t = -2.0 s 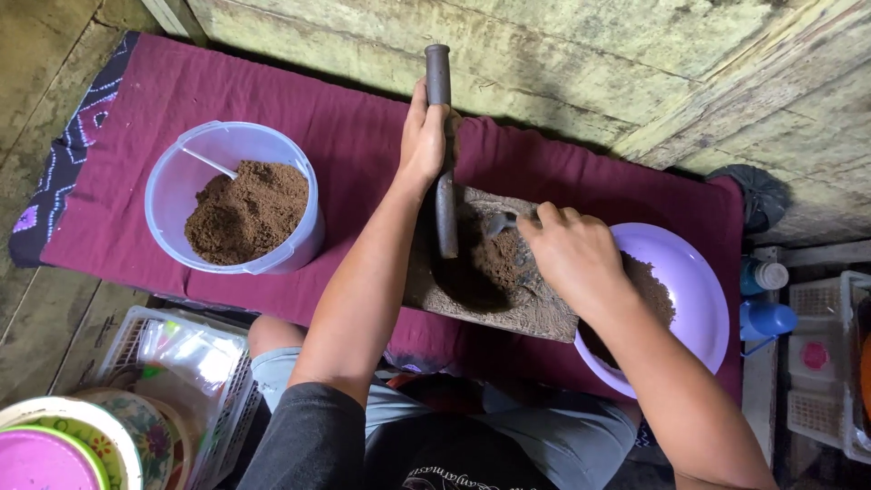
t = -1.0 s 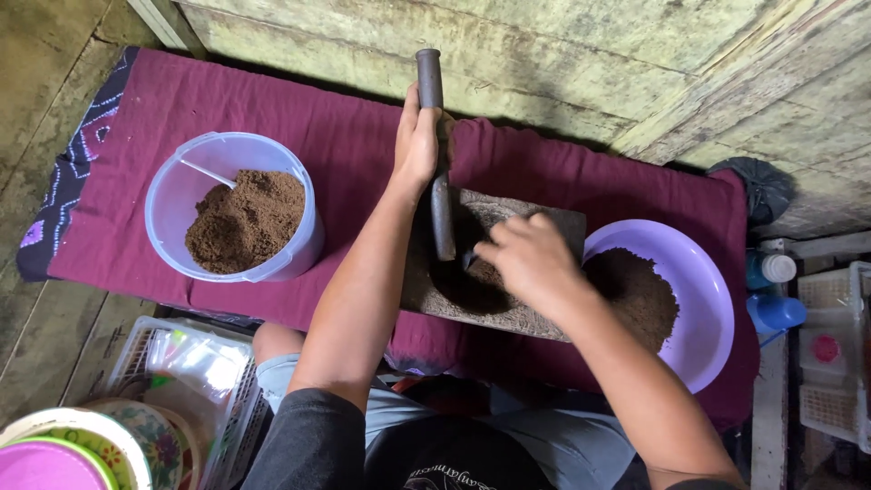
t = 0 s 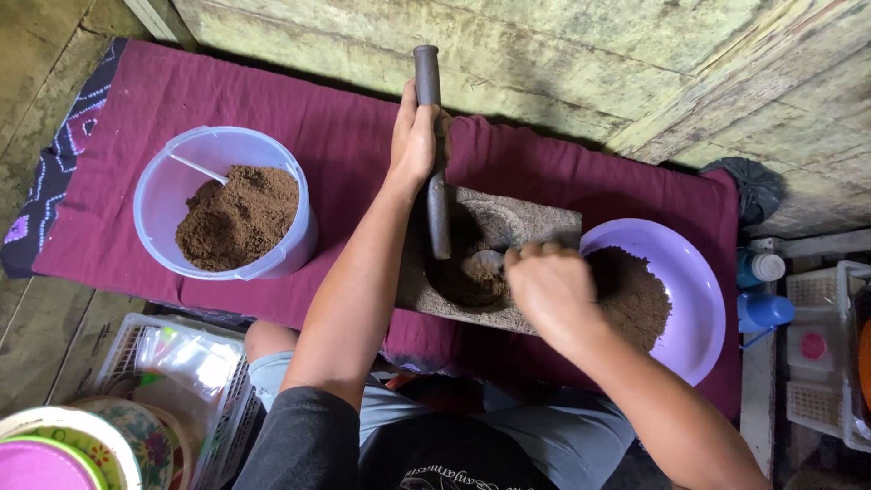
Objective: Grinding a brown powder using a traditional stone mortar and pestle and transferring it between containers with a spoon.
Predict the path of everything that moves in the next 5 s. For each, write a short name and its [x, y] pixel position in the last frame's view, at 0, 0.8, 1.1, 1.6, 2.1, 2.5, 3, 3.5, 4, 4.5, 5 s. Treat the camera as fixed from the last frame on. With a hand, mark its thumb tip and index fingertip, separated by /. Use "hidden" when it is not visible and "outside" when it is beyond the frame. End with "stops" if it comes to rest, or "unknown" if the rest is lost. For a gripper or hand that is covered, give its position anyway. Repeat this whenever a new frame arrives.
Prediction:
dark metal pestle: [434, 152] [436, 152] [436, 151] [434, 154] [435, 153] [435, 152] [435, 153] [432, 155] [451, 196] [458, 241] [493, 256]
metal spoon: [504, 261] [499, 251] [502, 281] [496, 252] [479, 243] [487, 246] [498, 250] [523, 245] [532, 245] [529, 246] [538, 246]
left hand: [433, 109]/[437, 80] [432, 107]/[436, 80] [434, 108]/[440, 81] [432, 109]/[435, 80] [433, 110]/[437, 81] [432, 110]/[436, 81] [434, 109]/[438, 80] [440, 104]/[435, 83] [490, 166]/[483, 180] [500, 221]/[496, 234] [533, 258]/[520, 263]
right hand: [526, 272]/[517, 253] [524, 267]/[520, 267] [537, 292]/[511, 275] [533, 265]/[499, 247] [497, 257]/[488, 256] [526, 246]/[531, 247] [533, 267]/[503, 243] [545, 264]/[535, 251] [562, 248]/[551, 239] [552, 250]/[540, 245] [549, 247]/[538, 242]

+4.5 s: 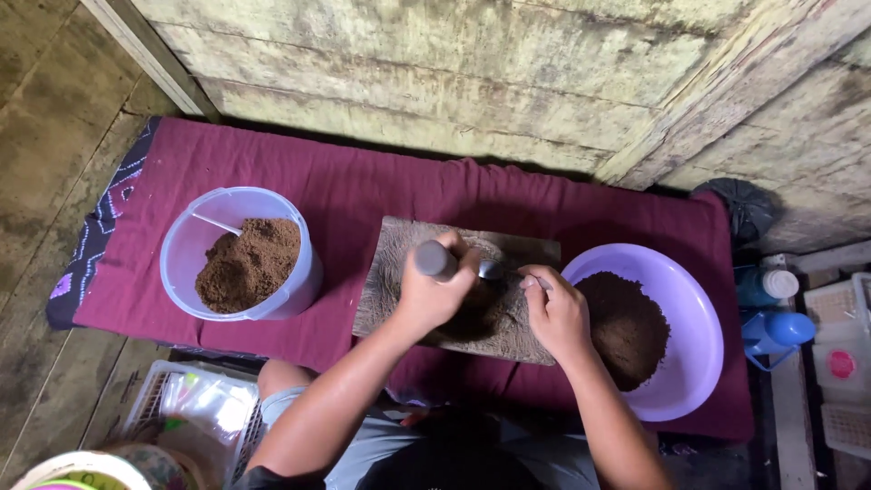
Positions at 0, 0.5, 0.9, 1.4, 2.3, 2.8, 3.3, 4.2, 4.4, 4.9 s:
dark metal pestle: [438, 274] [472, 286] [447, 293] [451, 287] [442, 273] [466, 270] [469, 263] [439, 259] [424, 260] [433, 294]
left hand: [474, 254]/[472, 265] [508, 285]/[497, 290] [489, 283]/[478, 296] [479, 283]/[471, 290] [473, 264]/[468, 276] [490, 256]/[482, 269] [494, 250]/[480, 270] [468, 249]/[466, 263] [465, 248]/[461, 267] [477, 282]/[463, 304]

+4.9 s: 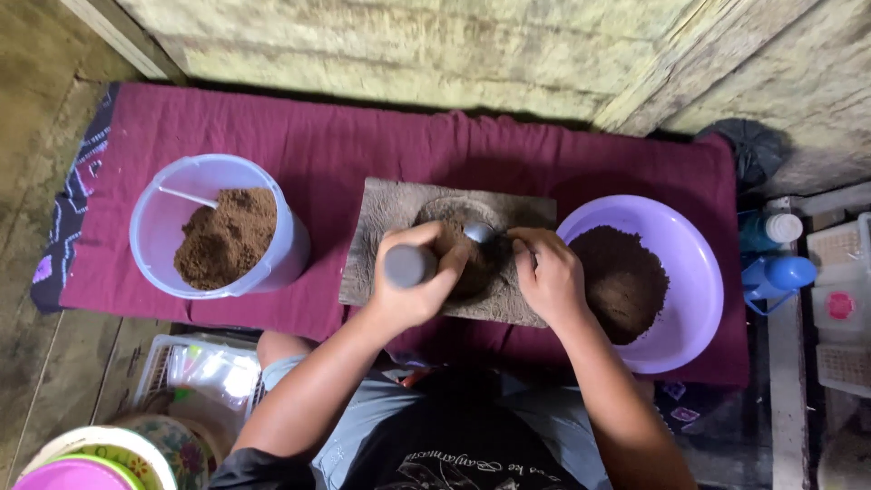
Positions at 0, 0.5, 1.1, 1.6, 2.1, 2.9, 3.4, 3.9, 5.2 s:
dark metal pestle: [415, 265] [400, 270] [451, 252] [445, 241] [435, 246] [434, 248] [430, 236] [417, 256] [433, 232]
left hand: [462, 250]/[447, 274] [461, 250]/[454, 280] [487, 232]/[473, 255] [482, 220]/[471, 239] [459, 234]/[450, 246] [478, 230]/[465, 251] [477, 225]/[469, 240] [467, 242]/[450, 265] [478, 219]/[471, 237]

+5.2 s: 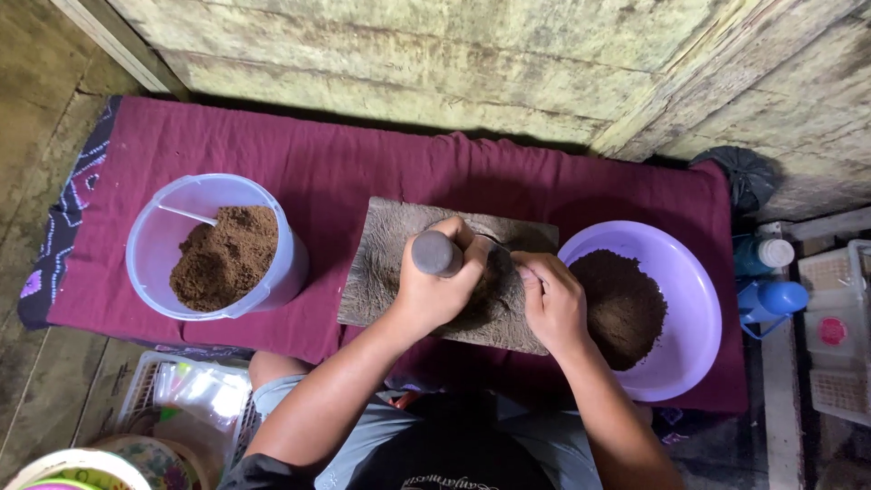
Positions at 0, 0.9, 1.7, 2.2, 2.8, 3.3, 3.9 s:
dark metal pestle: [438, 257] [403, 302] [400, 269] [420, 248] [448, 247] [442, 272] [425, 266]
left hand: [484, 245]/[476, 263] [461, 280]/[450, 307] [444, 252]/[440, 278] [467, 235]/[465, 258] [484, 236]/[475, 252] [476, 269]/[467, 284] [454, 256]/[449, 275]

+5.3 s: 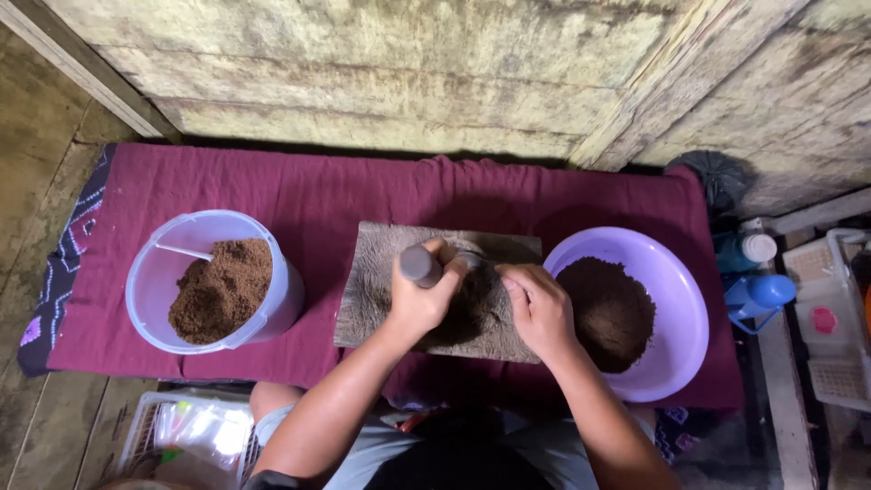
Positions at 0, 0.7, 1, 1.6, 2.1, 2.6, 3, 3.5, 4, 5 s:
dark metal pestle: [423, 271] [415, 227] [393, 200] [379, 203] [366, 202] [368, 201] [369, 201] [368, 200] [369, 201] [376, 197]
metal spoon: [491, 268] [497, 278] [481, 273] [476, 272] [466, 268] [465, 276] [468, 271] [464, 266] [461, 270] [459, 273]
left hand: [463, 261]/[454, 281] [433, 201]/[422, 210] [383, 145]/[391, 164] [360, 157]/[373, 169] [335, 162]/[353, 174] [337, 160]/[353, 173] [339, 161]/[356, 174] [339, 159]/[356, 174] [341, 158]/[358, 172] [363, 164]/[350, 162]
right hand: [509, 277]/[497, 271] [506, 289]/[497, 284] [497, 274]/[493, 271] [510, 298]/[487, 272] [497, 300]/[471, 261] [499, 298]/[469, 263] [507, 291]/[471, 264] [500, 276]/[457, 259] [492, 273]/[455, 265] [496, 285]/[456, 270]

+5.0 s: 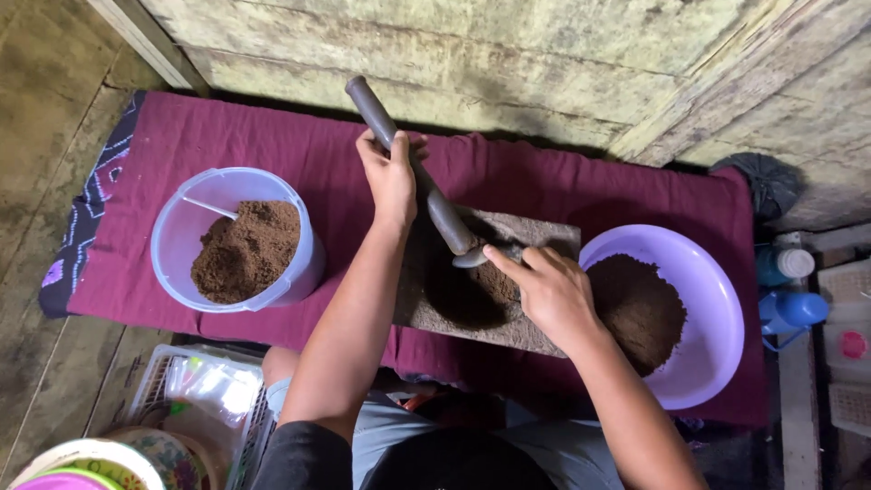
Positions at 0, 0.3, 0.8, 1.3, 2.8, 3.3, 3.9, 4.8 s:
dark metal pestle: [411, 166] [410, 165] [410, 165] [410, 166] [413, 164] [415, 167] [422, 180] [453, 221]
metal spoon: [490, 255] [489, 253] [492, 250] [490, 251] [489, 252] [501, 255] [513, 266] [554, 284]
left hand: [402, 130]/[387, 126] [404, 128]/[379, 126] [407, 129]/[380, 127] [409, 128]/[377, 130] [407, 132]/[375, 111] [409, 132]/[377, 114] [420, 126]/[419, 150] [419, 214]/[441, 191]
right hand: [528, 271]/[489, 251] [533, 274]/[491, 247] [537, 269]/[495, 243] [530, 275]/[493, 248] [536, 272]/[493, 249] [533, 279]/[503, 256] [522, 264]/[507, 250] [476, 281]/[481, 253]

